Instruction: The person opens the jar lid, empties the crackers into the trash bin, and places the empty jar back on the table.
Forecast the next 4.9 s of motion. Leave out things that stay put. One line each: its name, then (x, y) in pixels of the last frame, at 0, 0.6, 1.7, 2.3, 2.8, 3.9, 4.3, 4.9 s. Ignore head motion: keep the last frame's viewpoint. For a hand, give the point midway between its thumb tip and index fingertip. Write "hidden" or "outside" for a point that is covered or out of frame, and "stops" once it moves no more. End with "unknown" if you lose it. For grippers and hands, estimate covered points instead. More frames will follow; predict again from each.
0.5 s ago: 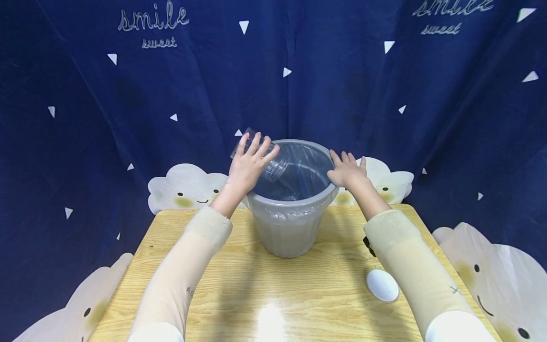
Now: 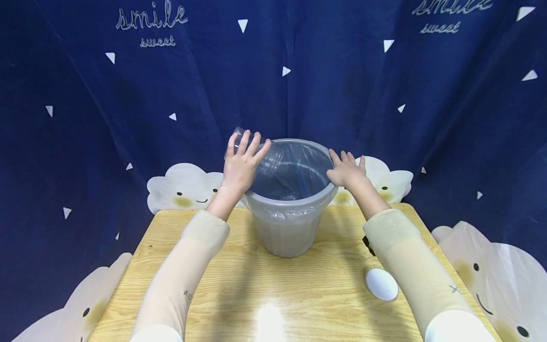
clear plastic jar: (257, 153) (247, 153) (230, 164) (224, 183) (223, 197) (234, 229) (240, 240) (256, 255)
left hand: (263, 150) (255, 153) (239, 161) (230, 179) (228, 193) (236, 225) (243, 235) (260, 252)

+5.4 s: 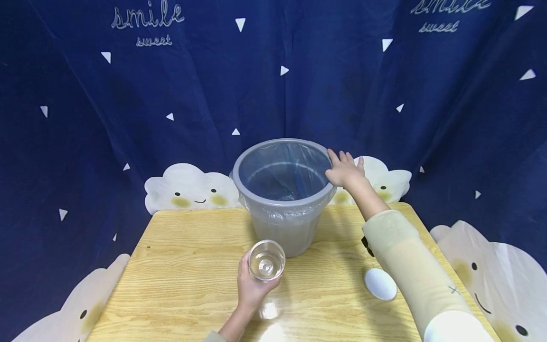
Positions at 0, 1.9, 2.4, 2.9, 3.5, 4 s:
clear plastic jar: (266, 266) (284, 294) stops
left hand: (269, 263) (289, 289) (290, 289) (290, 290) (288, 290) (273, 269)

